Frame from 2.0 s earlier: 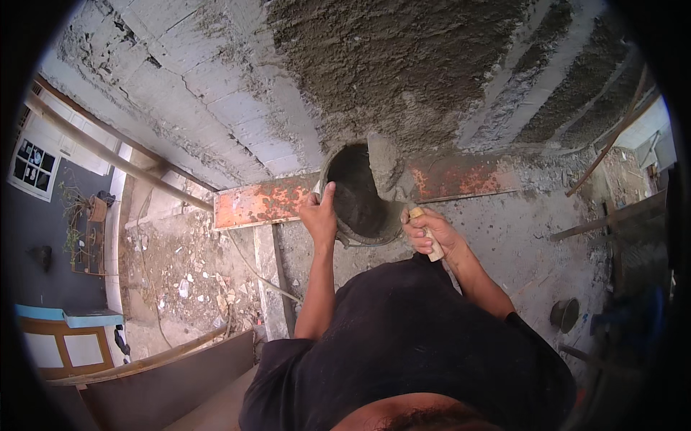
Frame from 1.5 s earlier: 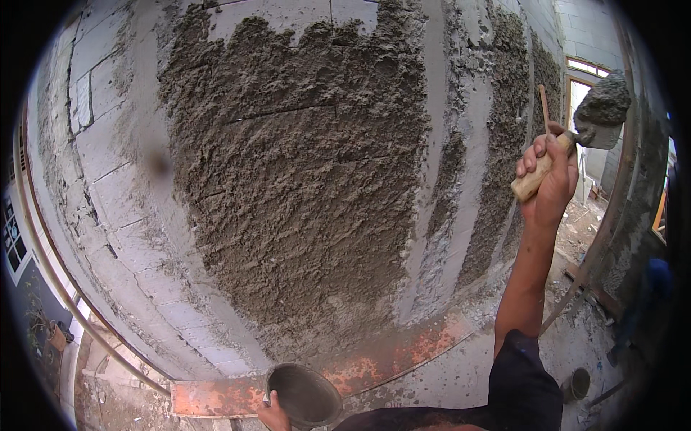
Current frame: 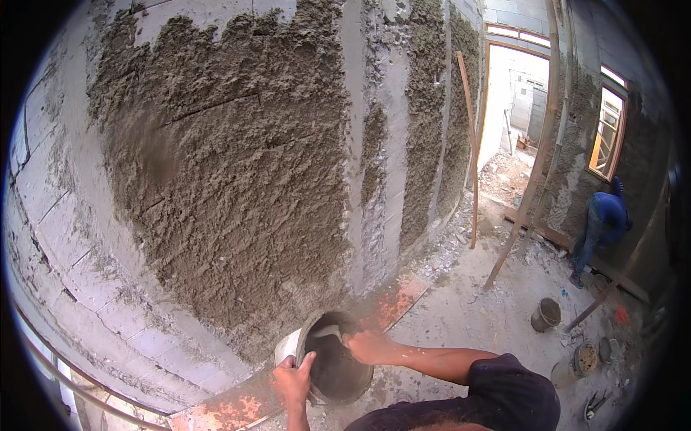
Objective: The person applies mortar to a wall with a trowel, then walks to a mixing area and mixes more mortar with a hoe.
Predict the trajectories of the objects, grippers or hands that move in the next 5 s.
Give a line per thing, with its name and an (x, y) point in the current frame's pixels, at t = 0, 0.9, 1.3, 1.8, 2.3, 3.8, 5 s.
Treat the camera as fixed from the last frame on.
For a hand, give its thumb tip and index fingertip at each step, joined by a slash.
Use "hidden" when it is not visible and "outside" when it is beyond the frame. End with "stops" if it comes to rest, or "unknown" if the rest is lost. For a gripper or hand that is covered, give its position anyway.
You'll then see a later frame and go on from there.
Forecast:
whitish mortar bucket: (327, 358) (336, 355) (300, 366) (282, 419) (257, 407) (392, 344) (476, 284)
wooden-handled trowel: (333, 333) (335, 385) (340, 370) (460, 111) (281, 43) (521, 413) (550, 354)
left hand: (310, 355)/(298, 371) (317, 358)/(300, 376) (266, 368)/(270, 389) (257, 410)/(259, 421) (253, 398)/(249, 407) (374, 342)/(373, 341) (469, 276)/(467, 279)
right hand: (358, 358)/(360, 355) (351, 396)/(346, 401) (358, 385)/(350, 390) (450, 147)/(438, 129) (286, 83)/(292, 78) (504, 423)/(502, 426) (544, 354)/(542, 358)

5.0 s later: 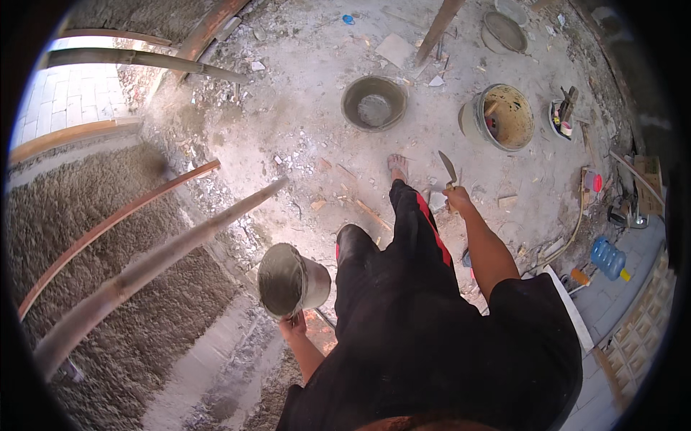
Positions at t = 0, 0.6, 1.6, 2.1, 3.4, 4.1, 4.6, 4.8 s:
whitish mortar bucket: (292, 281) (300, 303) (282, 217) (295, 185) (349, 353) (373, 399) (380, 410) (385, 411)
wooden-handled trowel: (450, 176) (430, 113) (452, 117) (452, 117) hidden hidden hidden hidden
dark grey mortar bucket: (375, 103) (375, 103) (437, 159) (438, 307) (470, 345) (468, 422) stops
left hand: (285, 314)/(286, 309) (289, 342)/(290, 337) (280, 248)/(277, 244) (291, 214)/(283, 206) (471, 348)/(473, 339) (471, 421)/(471, 417) stops
right hand: (443, 193)/(445, 196) (430, 124)/(436, 129) (450, 156)/(451, 165) (435, 312)/(431, 313) (320, 362)/(320, 358) (360, 405)/(363, 403) (363, 414)/(365, 412) (383, 419)/(384, 416)

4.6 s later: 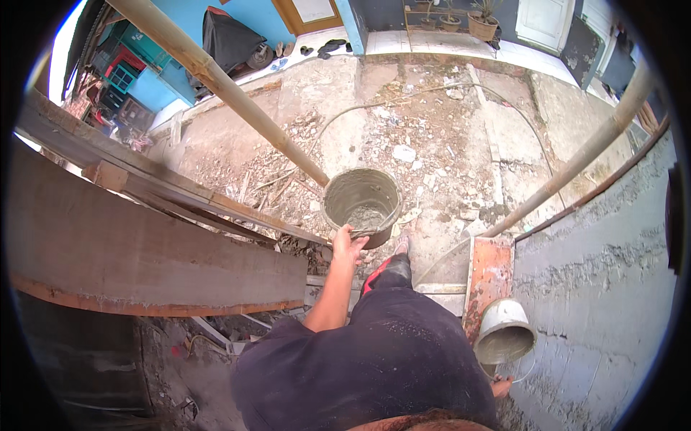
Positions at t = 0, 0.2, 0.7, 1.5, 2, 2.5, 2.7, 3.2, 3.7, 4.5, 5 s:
whitish mortar bucket: (504, 334) (505, 316) (504, 273) (496, 211) (499, 176) (523, 210) (575, 216) (587, 236) (600, 265) (613, 307) (606, 342)
dark grey mortar bucket: (362, 207) (378, 179) (368, 134) (435, 87) (504, 62) (530, 97) (543, 107) (599, 149) (633, 191) (644, 252) (650, 302)
left hand: (351, 227)/(354, 227) (373, 187)/(370, 192) (368, 151)/(365, 158) (428, 84)/(428, 88) (491, 59)/(490, 63) (528, 94)/(525, 97) (546, 103)/(542, 106) (597, 143)/(594, 145) (628, 175)/(627, 179) (646, 247)/(643, 249) (652, 288)/(650, 290)
right hand: (512, 376)/(505, 377) (525, 300)/(519, 302) (507, 170)/(504, 175) (503, 225)/(499, 225) (499, 191)/(496, 189) (534, 229)/(531, 229) (575, 231)/(572, 228) (579, 235)/(578, 232) (570, 232)/(569, 231) (611, 302)/(610, 300) (604, 334)/(603, 331)

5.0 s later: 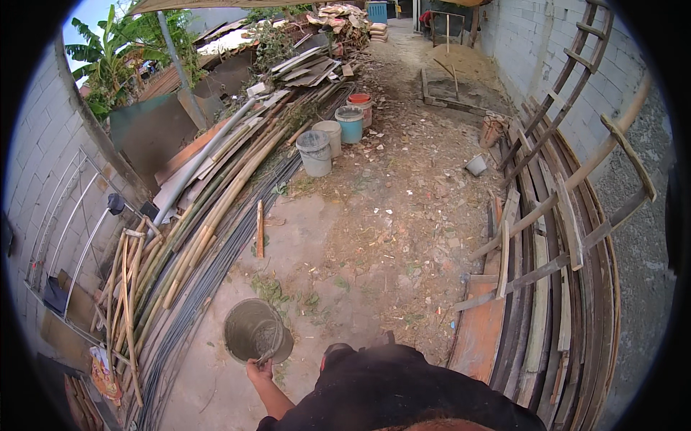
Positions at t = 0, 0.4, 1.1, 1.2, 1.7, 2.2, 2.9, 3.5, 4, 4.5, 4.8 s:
whitish mortar bucket: (453, 349) (455, 317) (469, 239) (469, 230) (472, 193) (452, 196) (467, 132) (448, 125) (446, 115) (452, 115) (452, 115)
dark grey mortar bucket: (257, 332) (298, 306) (344, 158) (349, 153) (370, 140) (383, 91) (411, 72) (456, 77) (473, 106) stops
wooden-handled hoe: (453, 79) (453, 79) (453, 79) (453, 79) (453, 79) (453, 79) (453, 79) (453, 79) (453, 79) (453, 79) (438, 86)
left hand: (251, 359)/(255, 356) (293, 313)/(290, 311) (335, 182)/(336, 180) (339, 173)/(340, 172) (372, 153)/(361, 151) (379, 106)/(375, 105) (401, 77)/(400, 80) (445, 77)/(445, 78) (462, 103)/(462, 106) (454, 74)/(457, 72) (431, 76)/(428, 76)
right hand: (473, 369)/(469, 372) (479, 326)/(476, 329) (476, 257)/(482, 257) (473, 240)/(478, 240) (480, 192)/(479, 196) (466, 179)/(465, 182) (474, 123)/(472, 123) (459, 114)/(457, 116) (448, 105)/(445, 105) (450, 102)/(453, 104) (450, 91)/(451, 95)

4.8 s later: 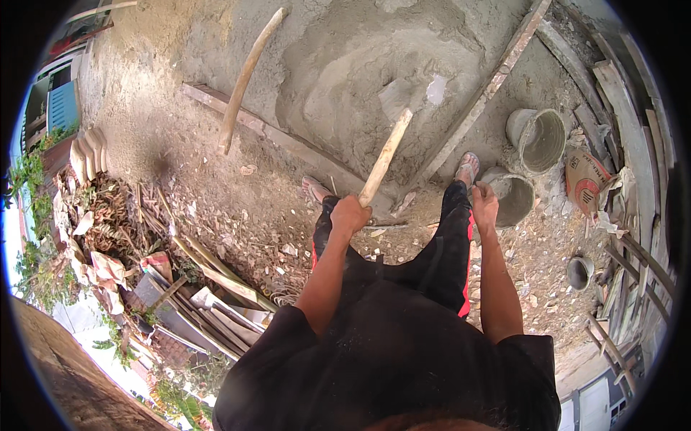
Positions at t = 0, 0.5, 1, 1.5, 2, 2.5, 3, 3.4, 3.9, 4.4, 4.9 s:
wooden-handled hoe: (387, 156) (406, 168) (380, 86) (373, 78) (374, 172) (398, 84) (386, 185) (363, 209) (370, 165) (368, 155) (381, 159)
left hand: (369, 208)/(355, 205) (383, 260)/(378, 252) (387, 157)/(383, 162) (372, 147)/(368, 148) (377, 247)/(376, 250) (399, 154)/(396, 155) (382, 253)/(378, 254) (305, 268)/(301, 260) (311, 266)/(306, 258) (357, 196)/(345, 202) (364, 278)/(352, 267)
right hand: (474, 186)/(479, 183) (395, 141)/(399, 148) (361, 60)/(366, 65) (346, 35)/(354, 41) (365, 148)/(368, 154) (382, 47)/(387, 51) (383, 158)/(386, 164) (364, 191)/(367, 195) (376, 165)/(384, 163) (547, 298)/(545, 296) (525, 280)/(522, 277)

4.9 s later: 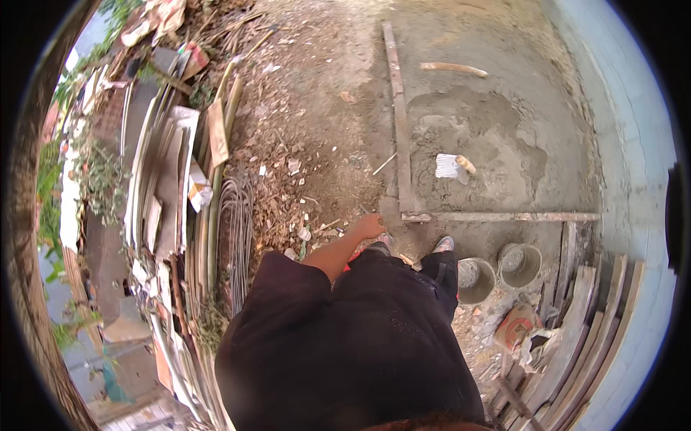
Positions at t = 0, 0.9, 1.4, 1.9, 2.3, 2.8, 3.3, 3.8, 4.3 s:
orange plastic bucket: hidden (266, 328) (266, 328) (261, 338) (260, 338) (272, 328) (253, 337) (294, 301) (468, 236)
left hand: (382, 221)/(379, 208) (340, 352)/(347, 350) (282, 330)/(291, 332) (274, 346)/(278, 347) (273, 343)/(272, 346) (289, 329)/(288, 330) (270, 350)/(271, 349) (291, 324)/(294, 320) (443, 239)/(443, 240)
right hand: (459, 342)/(455, 342) (393, 232)/(395, 223) (422, 273)/(430, 263) (376, 288)/(387, 278) (366, 286)/(377, 278) (352, 296)/(363, 289) (346, 301)/(352, 294) (324, 321)/(314, 303) (471, 260)/(475, 256)

